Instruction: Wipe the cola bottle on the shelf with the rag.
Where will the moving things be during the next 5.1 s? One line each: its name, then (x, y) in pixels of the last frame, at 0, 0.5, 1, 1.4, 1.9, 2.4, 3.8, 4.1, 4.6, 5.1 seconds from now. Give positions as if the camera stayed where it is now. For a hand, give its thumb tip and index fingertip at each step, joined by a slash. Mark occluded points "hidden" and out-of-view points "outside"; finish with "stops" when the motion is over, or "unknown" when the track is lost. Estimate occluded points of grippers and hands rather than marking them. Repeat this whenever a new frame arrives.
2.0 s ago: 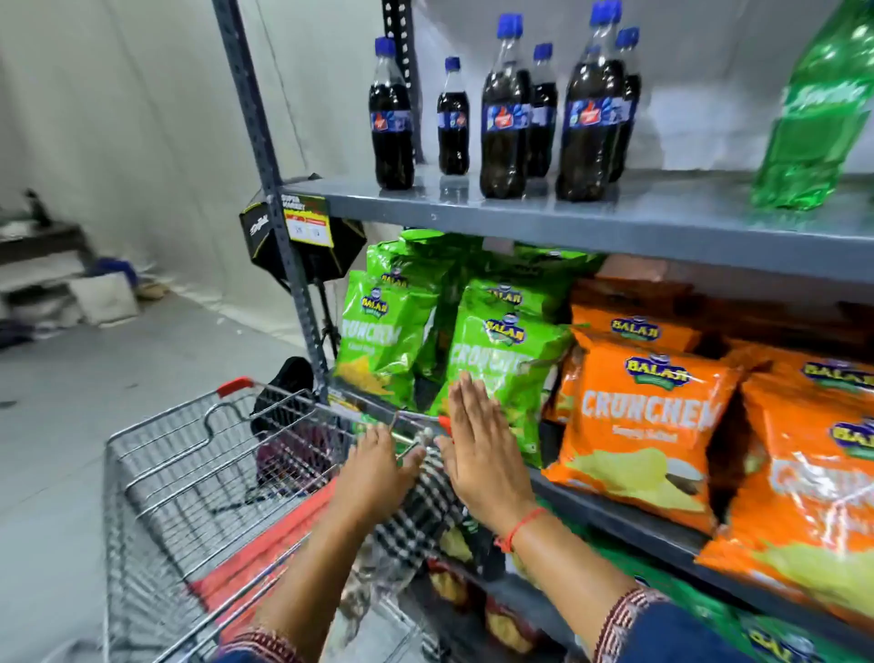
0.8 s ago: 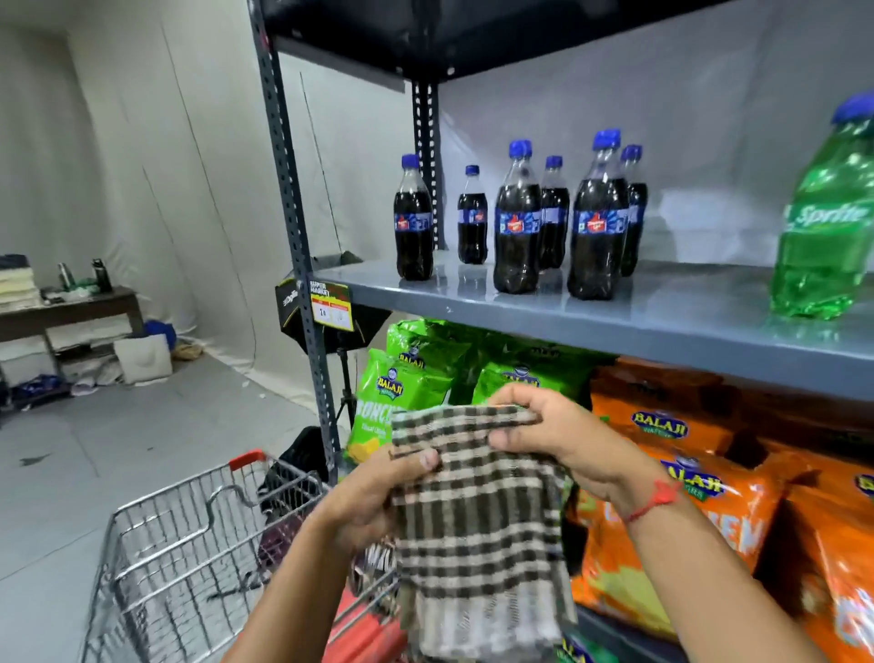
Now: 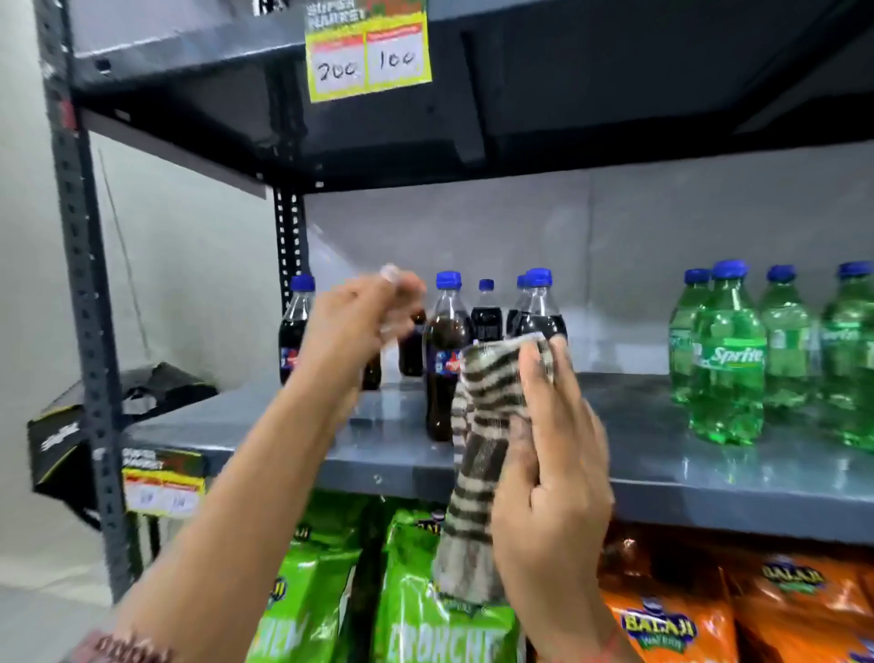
black and white checkered rag: (485, 465) (461, 411) (461, 394) (458, 420) (457, 407) (480, 448) (604, 416) (598, 401) (598, 409) (596, 411)
left hand: (408, 268)/(433, 289) (467, 268)/(481, 281) (467, 266)/(484, 280) (466, 266)/(482, 277) (467, 266)/(483, 279) (464, 264)/(480, 276) (552, 269)/(567, 280) stops
right hand: (524, 415)/(540, 345) (427, 361)/(466, 299) (435, 361)/(442, 285) (444, 390)/(435, 310) (443, 383)/(434, 304) (458, 426)/(452, 350) (522, 391)/(490, 351) (529, 380)/(490, 353) (556, 385)/(491, 347) (521, 377)/(491, 338)

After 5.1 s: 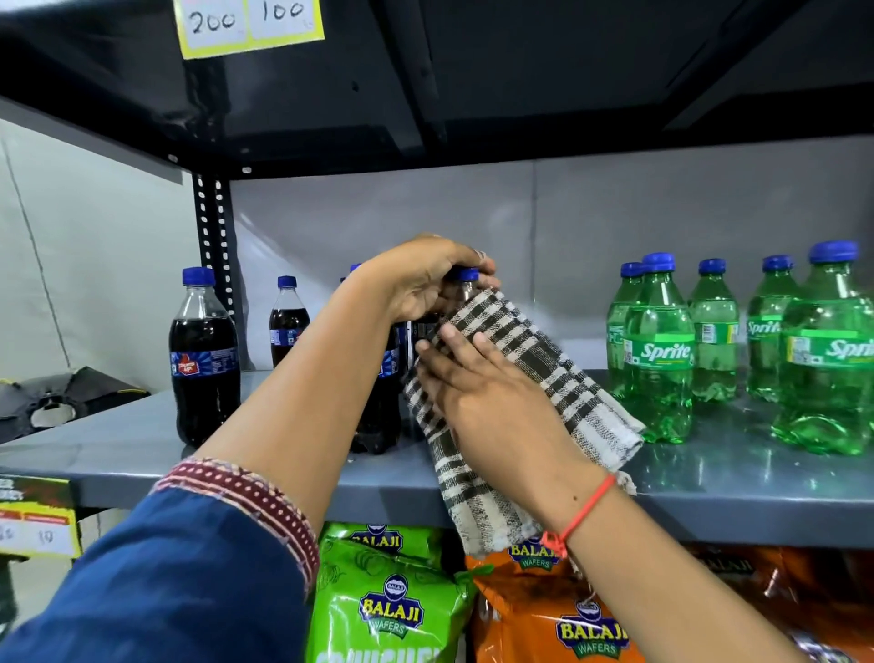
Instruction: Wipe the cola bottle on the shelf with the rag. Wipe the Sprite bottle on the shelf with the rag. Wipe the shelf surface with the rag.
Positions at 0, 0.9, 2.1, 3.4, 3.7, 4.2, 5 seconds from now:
black and white checkered rag: (519, 417) (630, 498) (733, 396) (756, 492) (730, 494) (611, 496) (476, 498)
left hand: (481, 260)/(498, 271) (479, 229)/(486, 229) (677, 248)/(683, 267) (677, 221)/(669, 244) (595, 244)/(553, 285) (291, 469)/(296, 459) (284, 472)/(291, 468)
right hand: (443, 381)/(411, 338) (528, 460)/(509, 425) (632, 373)/(624, 307) (644, 466)/(625, 431) (618, 483)/(613, 461) (493, 498)/(508, 472) (336, 508)/(380, 457)

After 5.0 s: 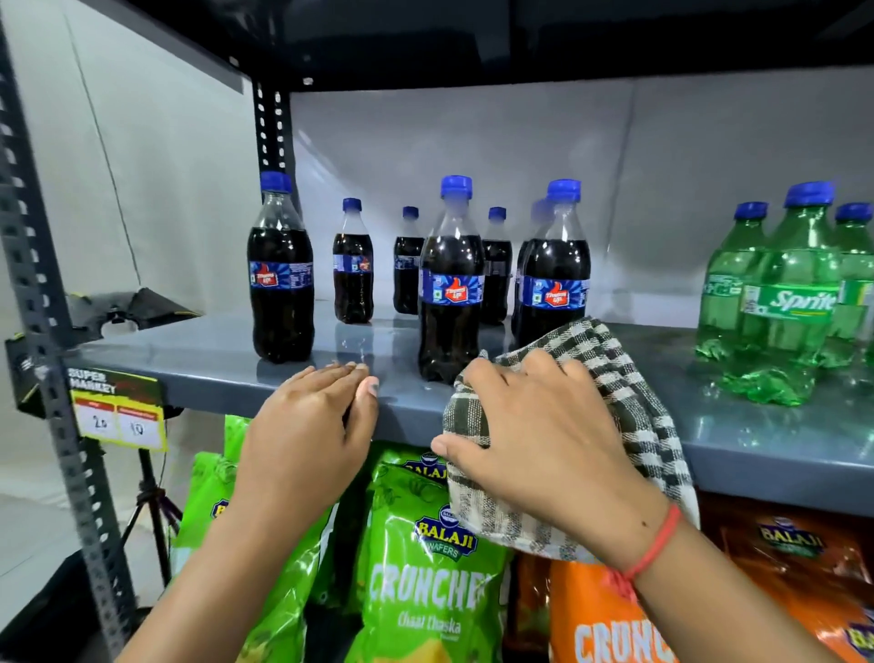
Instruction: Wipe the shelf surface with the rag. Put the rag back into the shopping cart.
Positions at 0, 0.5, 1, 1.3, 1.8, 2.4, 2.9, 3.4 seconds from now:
black and white checkered rag: (574, 437) (543, 438) (534, 572) outside outside outside outside outside
left hand: (366, 392)/(368, 389) (366, 391)/(369, 392) (424, 524)/(423, 423) outside/(396, 653) outside outside outside outside
right hand: (424, 431)/(465, 387) (442, 427)/(412, 392) (489, 500)/(438, 443) outside/(381, 615) outside outside outside outside

